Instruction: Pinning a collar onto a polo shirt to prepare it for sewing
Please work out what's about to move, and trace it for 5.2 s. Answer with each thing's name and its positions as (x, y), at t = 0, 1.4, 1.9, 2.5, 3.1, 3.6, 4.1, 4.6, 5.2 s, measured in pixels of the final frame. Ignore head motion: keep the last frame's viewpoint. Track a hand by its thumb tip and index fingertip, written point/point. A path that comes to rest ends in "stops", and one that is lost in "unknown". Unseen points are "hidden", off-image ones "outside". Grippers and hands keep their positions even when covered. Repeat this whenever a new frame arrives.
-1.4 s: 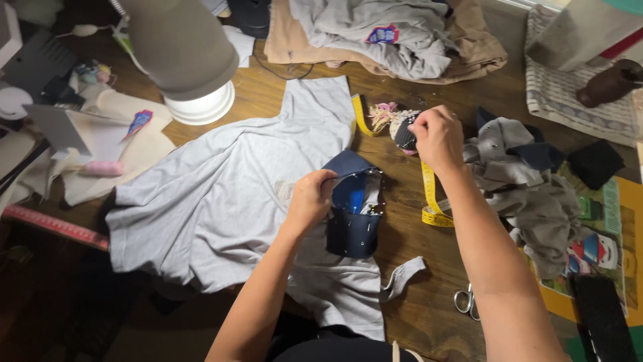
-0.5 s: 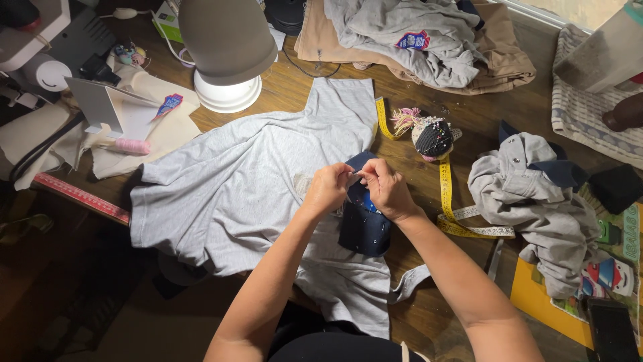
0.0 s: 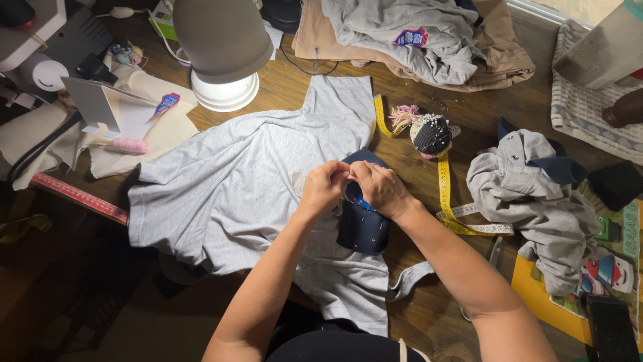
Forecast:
sewing pin: hidden hidden hidden hidden (422, 124) (364, 172) (347, 173) (343, 179) (343, 169)
right hand: (348, 176)/(355, 175) (354, 163)/(355, 163) (357, 174)/(349, 162) (431, 137)/(436, 125) (426, 124)/(428, 118) (369, 161)/(366, 166) (352, 169)/(355, 173) (344, 183)/(344, 182) (347, 164)/(348, 167)

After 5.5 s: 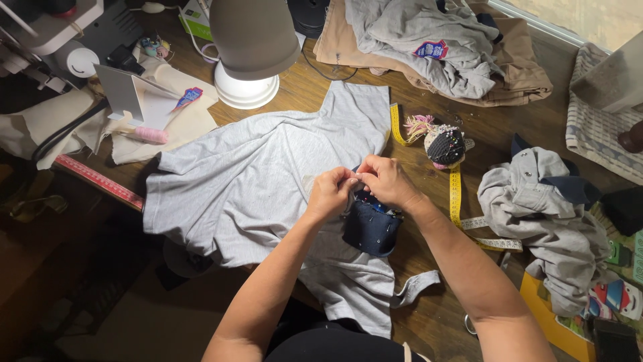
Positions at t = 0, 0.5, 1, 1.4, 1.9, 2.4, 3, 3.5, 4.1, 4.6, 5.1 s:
gray polo shirt with navy collar: (278, 193) (275, 185) (289, 188) (287, 179) (290, 175) (292, 176) (287, 182) (296, 197) (287, 198) (288, 191) (271, 194)
left hand: (356, 180)/(356, 180) (354, 159)/(362, 153) (384, 149)/(379, 143) (348, 222)/(366, 205) (359, 221)/(363, 212) (358, 218)/(364, 209) (369, 231)/(374, 231) (389, 201)/(413, 201) (391, 209)/(396, 198) (403, 193)/(417, 182) (283, 180)/(292, 147)
right hand: (360, 175)/(358, 174) (368, 234)/(384, 219) (361, 251)/(386, 249) (364, 227)/(372, 218) (367, 220)/(373, 215) (389, 221)/(384, 207) (408, 217)/(398, 211) (389, 225)/(394, 223) (397, 241)/(400, 242) (399, 242)/(424, 238) (346, 260)/(361, 268)

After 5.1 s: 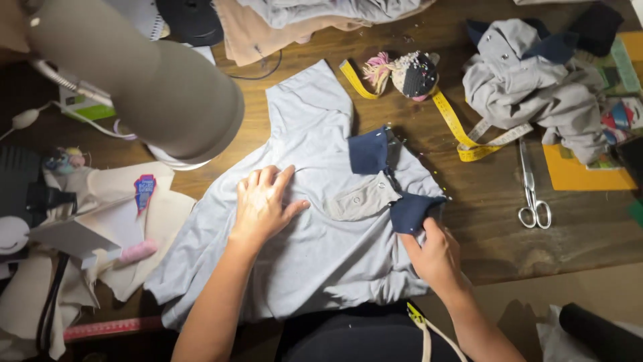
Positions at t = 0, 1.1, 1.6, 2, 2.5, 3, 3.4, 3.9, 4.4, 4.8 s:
gray polo shirt with navy collar: (301, 223) (362, 205) (361, 206) (354, 204) (344, 201) stops
left hand: (306, 206)/(292, 170) (280, 148)/(268, 138) (281, 140)/(273, 132) (285, 143)/(277, 129) (286, 113)/(299, 88) (297, 108)/(303, 90) (303, 134)/(315, 115) (307, 127)/(311, 116) (308, 123)/(313, 111) (312, 133)/(316, 118)
right hand: (403, 234)/(419, 231) (425, 170)/(427, 148) (437, 164)/(446, 156) (305, 110)/(310, 107) (308, 114)/(310, 98) (299, 130)/(315, 114) (299, 129)/(309, 121) (300, 135)/(311, 121) (309, 130)/(324, 119) (318, 130)/(327, 126)

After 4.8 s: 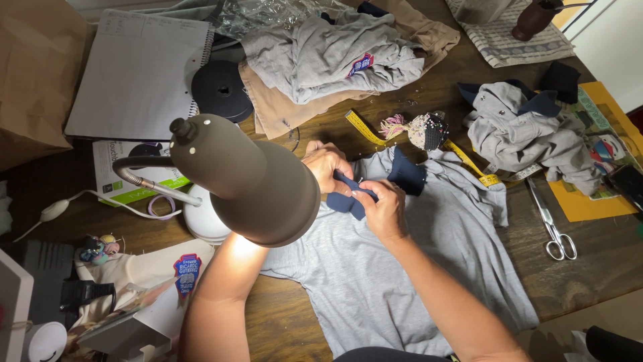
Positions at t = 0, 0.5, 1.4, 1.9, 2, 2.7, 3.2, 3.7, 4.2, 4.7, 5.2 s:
gray polo shirt with navy collar: (387, 253) (385, 260) (393, 256) (394, 250) (394, 249) (399, 258) (401, 256) (399, 252) stops
left hand: (351, 194)/(352, 180) (337, 206)/(331, 171) (341, 184)/(333, 165) (341, 175)/(337, 163) (339, 176)/(338, 172) (343, 186)/(346, 182) (345, 188)/(351, 179) (353, 169)/(353, 173) (324, 168)/(325, 174) (343, 156)/(341, 163) (339, 164)/(332, 164)
right hand: (352, 191)/(360, 186) (357, 180)/(360, 175) (358, 196)/(363, 190) (419, 157)/(417, 154) (416, 162)/(413, 156) (437, 164)/(433, 164) (416, 165)/(415, 168) (421, 146)/(416, 151) (436, 147)/(433, 147) (410, 139)/(412, 142) (415, 154)/(417, 147)

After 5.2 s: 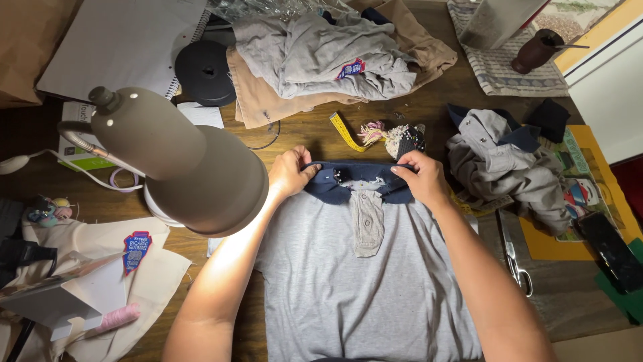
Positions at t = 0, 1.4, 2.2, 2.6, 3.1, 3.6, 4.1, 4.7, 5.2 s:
gray polo shirt with navy collar: (364, 261) (355, 277) (355, 269) (355, 265) (356, 264) (362, 262) (354, 260) stops
left hand: (316, 167)/(310, 165) (309, 220)/(307, 225) (310, 169)/(315, 182) (303, 159)/(310, 156) (330, 178)/(328, 172) (316, 163)/(315, 166) (303, 167)/(307, 171) (304, 186)/(304, 161) (305, 165)/(308, 172)
right hand: (395, 169)/(398, 162) (417, 216)/(410, 219) (407, 165)/(406, 168) (402, 164)/(403, 166) (372, 191)/(377, 164) (398, 180)/(399, 168) (387, 177)/(389, 170) (330, 200)/(328, 194) (348, 187)/(346, 186)

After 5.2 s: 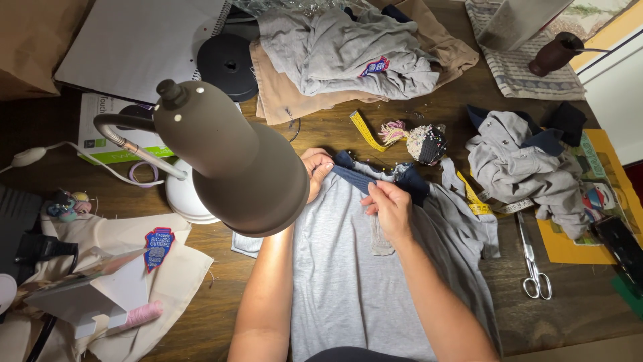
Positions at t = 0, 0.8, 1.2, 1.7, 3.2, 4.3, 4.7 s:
left hand: (330, 162)/(333, 168) (324, 173)/(328, 169) (357, 205)/(357, 199) (416, 286)/(403, 236) (364, 182)/(360, 176) (370, 186)/(372, 180) (370, 181)/(374, 179)
right hand: (371, 184)/(369, 184) (365, 211)/(357, 213) (383, 206)/(381, 206) (432, 215)/(438, 211) (364, 193)/(371, 185) (375, 185)/(379, 182) (369, 190)/(380, 183)

